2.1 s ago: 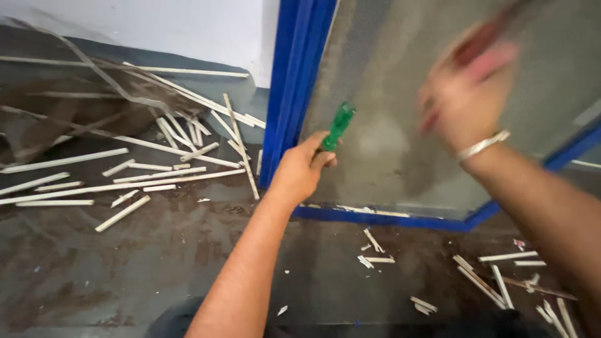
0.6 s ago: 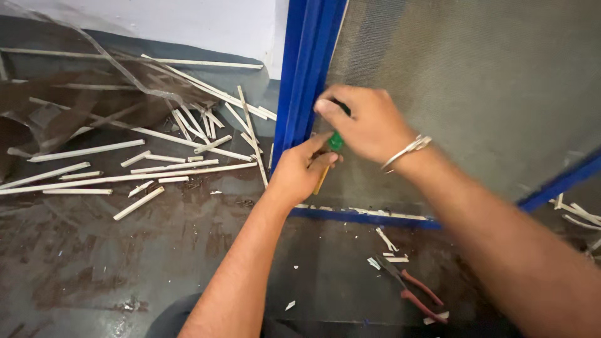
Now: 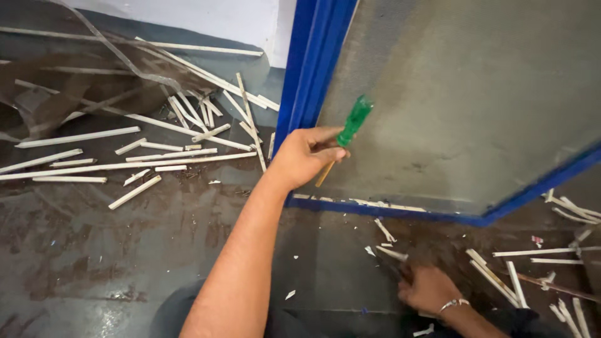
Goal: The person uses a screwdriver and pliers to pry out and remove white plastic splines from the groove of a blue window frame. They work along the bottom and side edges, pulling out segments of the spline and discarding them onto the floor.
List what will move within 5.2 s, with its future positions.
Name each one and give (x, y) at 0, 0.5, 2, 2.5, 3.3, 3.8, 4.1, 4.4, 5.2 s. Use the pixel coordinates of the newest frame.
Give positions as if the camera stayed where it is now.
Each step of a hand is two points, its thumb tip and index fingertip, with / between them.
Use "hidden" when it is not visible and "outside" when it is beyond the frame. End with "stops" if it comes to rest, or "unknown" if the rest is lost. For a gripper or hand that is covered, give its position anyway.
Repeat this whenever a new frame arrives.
green-handled screwdriver with yellow shaft: (341, 146) (341, 147) (341, 260) (381, 255) (356, 270) (370, 274) (325, 305) (353, 281) (366, 280)
red-handled pliers: (406, 272) (397, 119) (412, 270) stops
blue window frame with mesh: (446, 99) (446, 99) (406, 116) (417, 115) (420, 115) (431, 113) (432, 112) (434, 109) (432, 120)
short white spline piece: (302, 196) (302, 196) (302, 196) (302, 196) (302, 196) (333, 186) (364, 233) stops
left hand: (341, 155)/(348, 134) (342, 159)/(349, 149) (315, 135)/(298, 124) (313, 134)/(300, 123) (311, 136)/(301, 131) (314, 134)/(302, 124) (307, 137)/(298, 126) (297, 149)/(290, 138) (297, 149)/(288, 142)
right hand: (404, 287)/(410, 272) (406, 129)/(408, 87) (347, 284)/(341, 272) (425, 287)/(419, 277) (371, 301)/(366, 306) (380, 309)/(377, 312) (358, 320)/(357, 312) (371, 324)/(369, 306) (391, 316)/(390, 298)

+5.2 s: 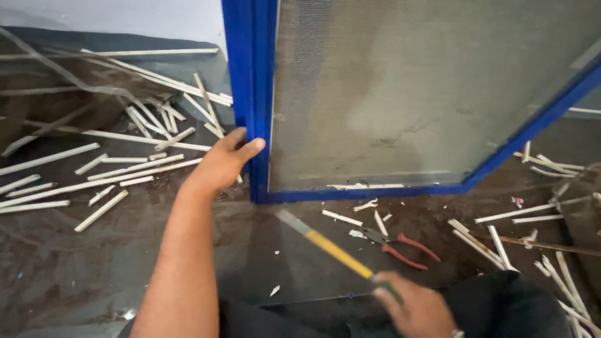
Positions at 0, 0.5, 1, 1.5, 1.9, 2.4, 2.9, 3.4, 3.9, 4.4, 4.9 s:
green-handled screwdriver with yellow shaft: (352, 264) (435, 244) (435, 228) (425, 192) (412, 157) (395, 126) (384, 121) (381, 125) (385, 128) (377, 130) (374, 130)
red-handled pliers: (396, 246) (396, 246) (396, 246) (396, 246) (396, 246) (396, 246) (401, 238) (446, 100) outside (480, 134) (441, 170)
blue window frame with mesh: (394, 94) (370, 90) (366, 101) (369, 99) (407, 69) stops
left hand: (261, 142)/(254, 136) (207, 131)/(199, 120) (202, 127)/(175, 104) (201, 124)/(179, 105) (418, 171)/(408, 140) (422, 123)/(398, 139) (410, 116)/(395, 130) (403, 115)/(391, 130) (405, 124)/(387, 139) (399, 125)/(382, 140) (395, 122)/(384, 139)
right hand: (379, 296)/(378, 278) (456, 270)/(462, 257) (456, 248)/(450, 227) (439, 199)/(439, 193) (375, 95)/(383, 107) (394, 266)/(388, 223) (401, 244)/(404, 227) (484, 126)/(469, 85) (499, 85)/(511, 54) (470, 131)/(445, 148) (448, 167)/(433, 177)

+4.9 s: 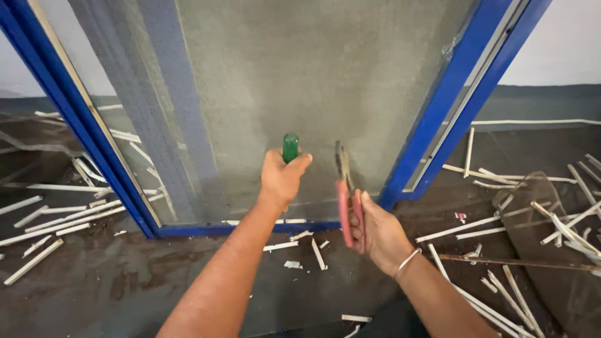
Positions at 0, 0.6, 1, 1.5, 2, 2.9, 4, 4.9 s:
green-handled screwdriver with yellow shaft: (289, 164) (282, 163) (284, 164) (279, 163) (282, 163) (284, 166) (302, 287) (331, 264)
red-handled pliers: (347, 197) (341, 226) (393, 255) (399, 238) (389, 199) (348, 259) (344, 253) (344, 253)
blue window frame with mesh: (268, 108) (268, 108) (268, 108) (268, 108) (268, 108) (268, 108) (274, 123) (268, 128)
left hand: (307, 155)/(299, 171) (299, 154)/(293, 169) (301, 154)/(294, 169) (297, 151)/(290, 166) (299, 152)/(292, 168) (302, 157)/(294, 173) outside (386, 298)/(375, 278)
right hand: (365, 193)/(353, 203) (353, 225)/(342, 228) (387, 261)/(399, 262) (408, 245)/(393, 230) (388, 208)/(387, 202) (348, 256)/(357, 256) (396, 183)/(398, 180) (390, 185)/(388, 184)

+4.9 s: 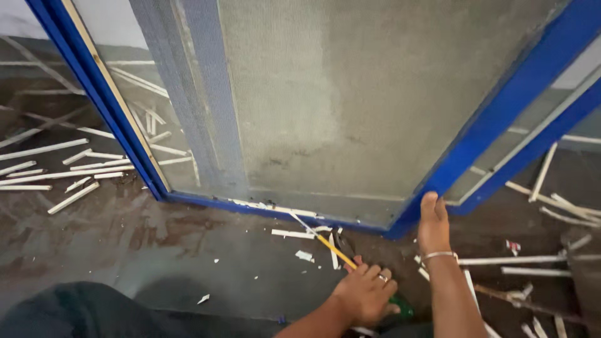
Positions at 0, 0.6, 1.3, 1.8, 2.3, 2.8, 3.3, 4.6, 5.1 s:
green-handled screwdriver with yellow shaft: (346, 260) (342, 258) (396, 241) (394, 227) (394, 234) (393, 217) (389, 235) (392, 224) (380, 227)
blue window frame with mesh: (300, 105) (301, 101) (287, 112) (287, 118) (289, 115) (290, 120) (290, 120) (290, 120) (300, 112)
left hand: (397, 312)/(391, 287) (387, 311)/(389, 292) (474, 271)/(460, 262) (461, 239)/(448, 225) (461, 254)/(438, 228) (445, 230)/(434, 209) (426, 251)/(426, 244) (394, 206)/(403, 184) (156, 187)/(133, 163)
right hand: (430, 191)/(429, 188) (425, 188)/(422, 181) (423, 186)/(417, 182) (424, 193)/(421, 188) (423, 198)/(419, 199) (422, 203)/(420, 203) (429, 219)/(435, 222) (462, 210)/(457, 212) (439, 215)/(428, 218)

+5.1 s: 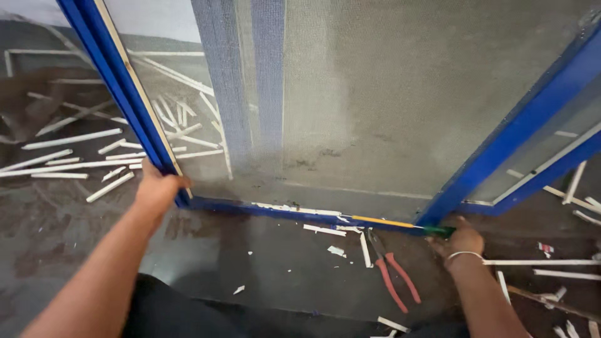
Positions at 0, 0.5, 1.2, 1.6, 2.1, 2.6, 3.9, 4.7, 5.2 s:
green-handled screwdriver with yellow shaft: (402, 224) (407, 224) (375, 248) (347, 268) (322, 303) (322, 303) (331, 283) (325, 214) (323, 204)
red-handled pliers: (390, 268) (390, 268) (390, 268) (390, 268) (390, 268) (390, 268) (435, 225) (415, 221) (414, 221)
blue window frame with mesh: (329, 108) (339, 97) (357, 97) (361, 101) (363, 94) (358, 95) stops
left hand: (188, 179)/(166, 155) (199, 176)/(175, 153) (213, 179)/(192, 155) (214, 175)/(187, 156) (215, 174)/(191, 159) (217, 175)/(195, 157) (345, 275)/(348, 264) (329, 153)/(308, 179) (333, 154)/(313, 175)
right hand: (465, 215)/(453, 217) (477, 217)/(472, 224) (293, 214)/(297, 218) (346, 305)/(360, 313) (362, 216)/(381, 204) (289, 258)/(285, 252) (421, 224)/(431, 219) (400, 230)/(415, 213) (399, 230)/(412, 216)

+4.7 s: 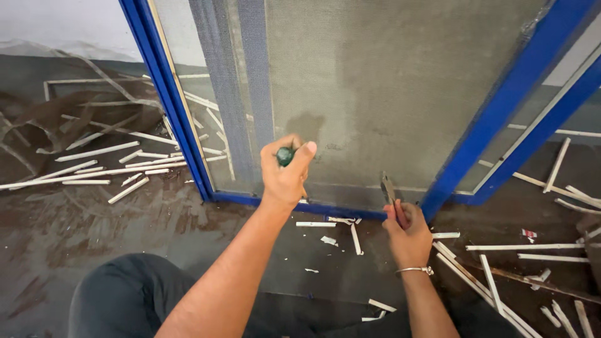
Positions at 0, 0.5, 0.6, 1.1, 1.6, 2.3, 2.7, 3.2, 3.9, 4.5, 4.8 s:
green-handled screwdriver with yellow shaft: (289, 164) (288, 158) (288, 157) (283, 153) (282, 144) (285, 134) (289, 133) (324, 149) (319, 154) (324, 147) (350, 158)
red-handled pliers: (394, 207) (391, 205) (391, 204) (386, 205) (387, 203) (373, 183) (360, 170) (344, 153) (324, 144) (328, 147) (383, 157)
left hand: (310, 144)/(295, 167) (314, 145)/(298, 164) (313, 145)/(299, 163) (313, 140)/(296, 160) (320, 130)/(304, 149) (331, 125)/(317, 141) (335, 125)/(321, 140) (369, 149)/(357, 155) (358, 155)/(345, 163) (361, 152)/(356, 153) (390, 159)/(387, 153)
right hand: (388, 222)/(401, 206) (387, 222)/(399, 209) (387, 221)/(398, 206) (387, 222)/(398, 208) (395, 213)/(398, 209) (414, 208)/(416, 186) (411, 195)/(410, 171) (419, 166)/(414, 149) (394, 159)/(390, 140) (399, 177)/(396, 141) (424, 192)/(427, 157)

